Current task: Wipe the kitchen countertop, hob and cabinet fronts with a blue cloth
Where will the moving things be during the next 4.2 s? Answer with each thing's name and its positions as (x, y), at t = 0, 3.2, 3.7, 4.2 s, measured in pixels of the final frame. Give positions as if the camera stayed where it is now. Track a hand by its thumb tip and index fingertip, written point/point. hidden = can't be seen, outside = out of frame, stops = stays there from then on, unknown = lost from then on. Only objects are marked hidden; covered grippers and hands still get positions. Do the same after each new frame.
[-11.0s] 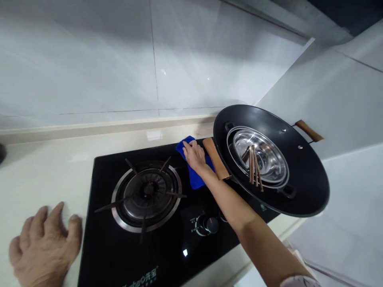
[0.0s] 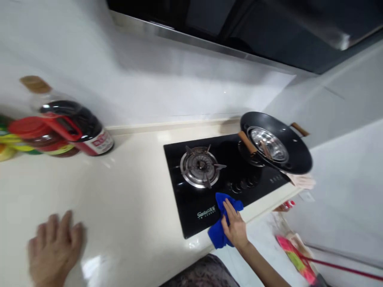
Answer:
blue cloth: (224, 221) (167, 253) stops
right hand: (226, 215)/(225, 201) (166, 233)/(164, 222) (163, 232)/(160, 221) (164, 232)/(161, 221)

